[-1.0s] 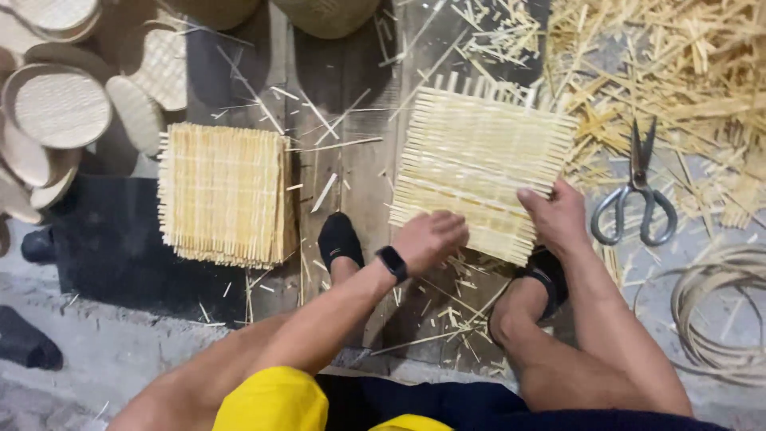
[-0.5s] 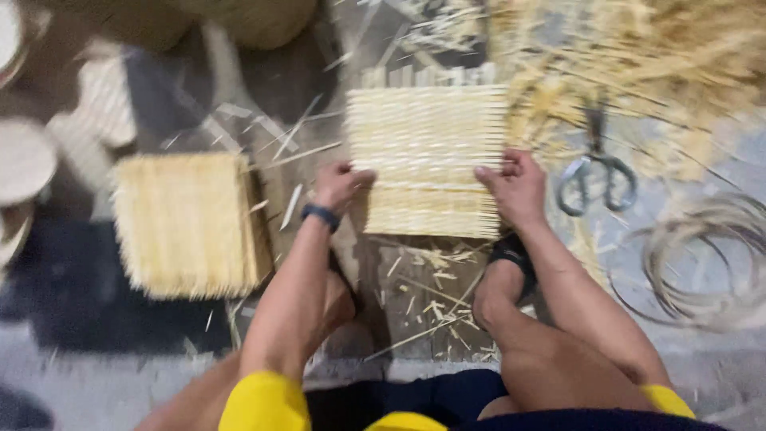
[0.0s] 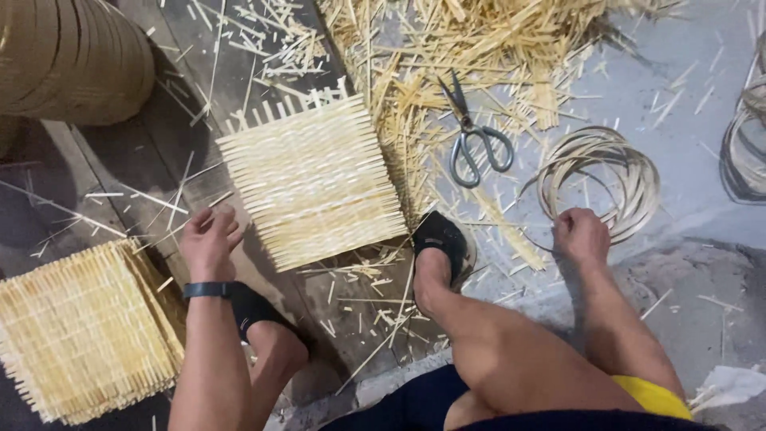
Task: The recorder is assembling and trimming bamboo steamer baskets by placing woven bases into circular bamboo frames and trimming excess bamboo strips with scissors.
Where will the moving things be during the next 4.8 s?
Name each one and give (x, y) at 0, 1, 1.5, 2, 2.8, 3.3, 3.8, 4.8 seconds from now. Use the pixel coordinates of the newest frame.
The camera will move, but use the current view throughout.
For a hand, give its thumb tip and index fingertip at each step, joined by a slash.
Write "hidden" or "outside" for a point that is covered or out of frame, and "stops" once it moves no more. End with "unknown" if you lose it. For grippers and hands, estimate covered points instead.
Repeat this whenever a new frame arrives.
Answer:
circular bamboo frame ring: hidden (593, 160) (370, 193) (319, 199) (329, 178) (326, 184) (327, 182) (322, 194)
left hand: (229, 211)/(210, 208) (294, 212)/(279, 187) (264, 156)/(296, 172) (204, 167)/(234, 185) (278, 200)/(269, 192) (274, 199)/(266, 192) (276, 191)/(268, 185) (276, 127)/(286, 125)
right hand: (555, 221)/(571, 213) (647, 153)/(647, 159) (428, 78)/(431, 121) (361, 108)/(370, 142) (378, 161)/(380, 148) (370, 160)/(374, 148) (373, 161)/(378, 151) (314, 229)/(299, 201)

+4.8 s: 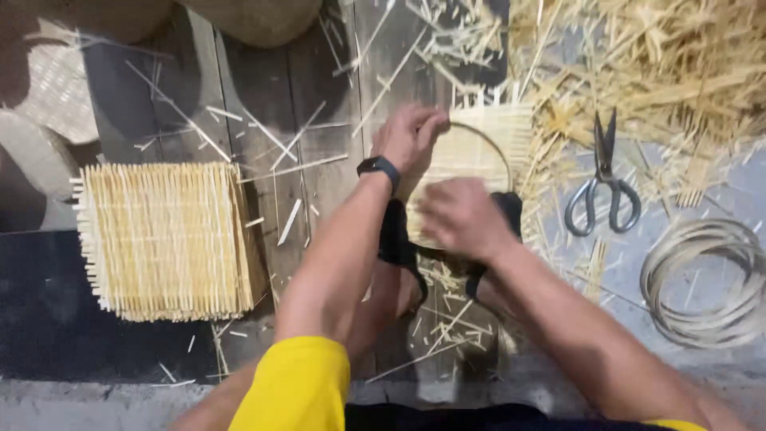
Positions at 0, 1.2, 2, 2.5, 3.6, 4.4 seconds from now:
woven bamboo mat: (467, 165) (449, 169) (457, 148) (464, 179) (460, 189) (458, 194)
circular bamboo frame ring: (452, 187) (455, 176) (466, 152) (470, 181) (467, 190) (465, 195)
large metal scissors: (603, 178) (613, 151) (591, 197) (535, 176) (530, 169) (524, 174)
round wooden mold with block base: hidden (460, 169) (477, 149) (479, 175) (477, 190) (477, 194)
left hand: (442, 102)/(446, 103) (411, 232)/(436, 222) (483, 177)/(447, 109) (482, 204)/(464, 135) (464, 228)/(495, 165) (455, 230)/(474, 158)
right hand: (429, 218)/(426, 185) (590, 205)/(605, 195) (565, 221)/(586, 228) (546, 196)/(564, 184) (548, 193)/(559, 175) (537, 191)/(557, 174)

